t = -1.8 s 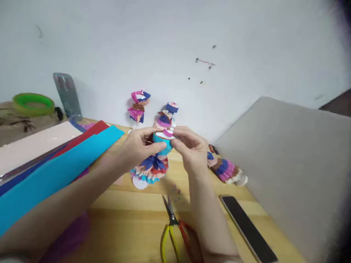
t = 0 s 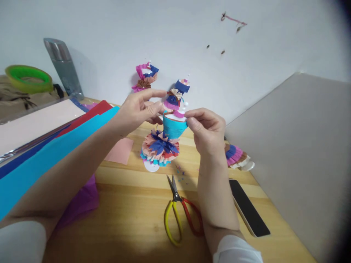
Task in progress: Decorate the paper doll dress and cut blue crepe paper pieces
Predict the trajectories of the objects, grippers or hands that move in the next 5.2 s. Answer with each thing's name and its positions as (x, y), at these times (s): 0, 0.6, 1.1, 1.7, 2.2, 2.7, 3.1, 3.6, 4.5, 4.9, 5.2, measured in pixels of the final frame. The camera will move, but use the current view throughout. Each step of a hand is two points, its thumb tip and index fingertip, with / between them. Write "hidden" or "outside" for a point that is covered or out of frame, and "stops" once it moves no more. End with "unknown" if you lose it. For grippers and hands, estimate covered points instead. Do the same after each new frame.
ruffled paper doll dress with turquoise bodice on a white stand: (164, 143) (165, 138) (148, 120) (138, 112) (137, 107) (140, 114) (149, 122) (157, 127) (159, 124) (158, 126) (161, 127)
left hand: (164, 107)/(168, 99) (172, 138)/(171, 135) (151, 105)/(152, 106) (137, 91)/(137, 94) (137, 89)/(135, 92) (145, 99)/(142, 101) (155, 109)/(153, 110) (162, 118)/(160, 113) (153, 131)/(156, 125) (152, 129)/(155, 123) (154, 132)/(159, 125)
right hand: (187, 118)/(183, 116) (189, 112)/(184, 109) (171, 119)/(170, 115) (152, 134)/(153, 138) (148, 130)/(151, 132) (143, 132)/(148, 139) (166, 118)/(169, 125) (168, 119)/(166, 117) (167, 120)/(167, 118) stops

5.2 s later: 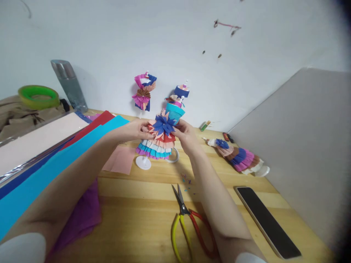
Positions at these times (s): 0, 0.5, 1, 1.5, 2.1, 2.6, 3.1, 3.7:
ruffled paper doll dress with turquoise bodice on a white stand: (161, 134) (173, 125) (171, 125) (171, 125) (172, 125) (172, 123) (169, 124) (168, 125)
left hand: (154, 140)/(160, 132) (151, 124)/(153, 136) (151, 123)/(149, 124) (145, 121)/(153, 123) (148, 129)/(155, 132) (150, 124)/(159, 120) unknown
right hand: (168, 129)/(169, 125) (182, 125)/(181, 118) (182, 123)/(180, 118) (181, 121)/(179, 117) (180, 119)/(180, 119) (181, 119)/(180, 117) (178, 120)/(177, 117) (175, 121)/(176, 119)

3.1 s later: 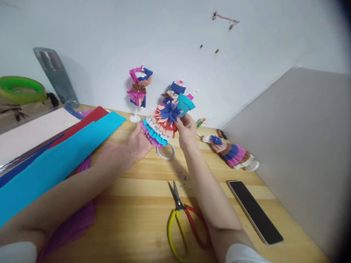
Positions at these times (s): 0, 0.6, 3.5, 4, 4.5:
ruffled paper doll dress with turquoise bodice on a white stand: (165, 121) (164, 122) (152, 145) (144, 160) (141, 161)
right hand: (174, 117)/(174, 114) (172, 118)/(173, 116) (157, 137)/(155, 131) (144, 143)/(147, 147) (169, 169)/(171, 172)

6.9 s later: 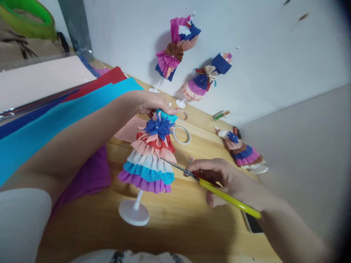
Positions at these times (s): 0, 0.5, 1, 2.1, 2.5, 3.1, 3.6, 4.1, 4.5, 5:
ruffled paper doll dress with turquoise bodice on a white stand: (153, 150) (151, 152) (151, 152) (178, 107) (185, 92) (189, 98) (180, 100) stops
scissors with yellow and red handles: (197, 179) (194, 178) (193, 179) (175, 186) (170, 183) (169, 182) (166, 176) (169, 180) (178, 213) (178, 213)
small pale pink crepe paper piece: (129, 130) (129, 130) (129, 130) (129, 130) (129, 130) (129, 130) (129, 130) (143, 148) (175, 189) (180, 190)
left hand: (178, 120)/(163, 114) (179, 120)/(165, 117) (180, 120)/(164, 118) (206, 56)/(183, 57) (215, 59)/(206, 59) (238, 49)/(214, 59) (154, 97)/(147, 100) (142, 136)/(141, 136) (172, 172)/(170, 160) (177, 172)/(170, 160)
right hand: (197, 204)/(189, 185) (197, 202)/(187, 188) (192, 198)/(182, 187) (182, 195)/(173, 176) (177, 193)/(169, 178) (173, 192)/(169, 183) (168, 184)/(164, 168) (168, 184)/(166, 176) (175, 172)/(171, 165) (186, 175)/(179, 170)

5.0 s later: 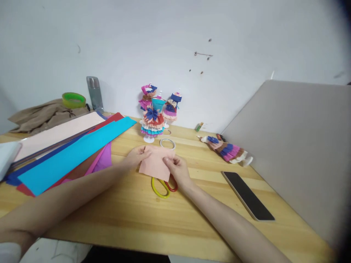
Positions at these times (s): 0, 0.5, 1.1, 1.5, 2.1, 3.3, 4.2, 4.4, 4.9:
ruffled paper doll dress with turquoise bodice on a white stand: (154, 119) (154, 119) (154, 119) (154, 119) (154, 119) (154, 123) (162, 135) (161, 136) (153, 152)
small pale pink crepe paper piece: (157, 163) (158, 161) (158, 164) (158, 166) (156, 165) (152, 165) (118, 118) (111, 119) (106, 130)
left hand: (155, 154)/(154, 154) (155, 158)/(155, 158) (151, 157)/(154, 156) (154, 158)/(151, 157) (155, 159)/(150, 161) (152, 160)/(144, 163) (112, 116)/(113, 114) (107, 114)/(108, 109) (124, 122)/(108, 123)
right hand: (163, 158)/(162, 161) (167, 158)/(166, 159) (174, 159)/(168, 159) (168, 160)/(168, 163) (166, 158)/(168, 160) (157, 106)/(157, 105) (184, 128)/(187, 128) (183, 123)/(186, 127) (157, 122)/(160, 125)

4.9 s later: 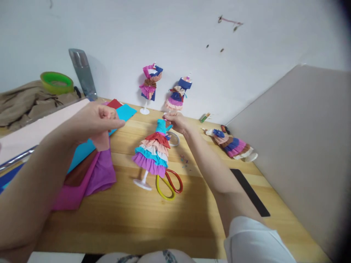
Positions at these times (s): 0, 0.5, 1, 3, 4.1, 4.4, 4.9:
ruffled paper doll dress with turquoise bodice on a white stand: (155, 148) (147, 153) (146, 151) (146, 149) stops
small pale pink crepe paper piece: (101, 139) hidden hidden (120, 131) (144, 132) (161, 122) (159, 125)
left hand: (123, 123)/(103, 126) (138, 140)/(136, 141) (145, 141)/(138, 141) (126, 117)/(122, 122) (147, 123)/(152, 117) (159, 116)/(159, 114) (154, 117)/(156, 116)
right hand: (162, 116)/(165, 119) (146, 125)/(147, 128) (153, 130)/(150, 130) (172, 145)/(173, 146) (154, 138)/(154, 121) (161, 127)/(160, 123) (169, 124)/(169, 119)

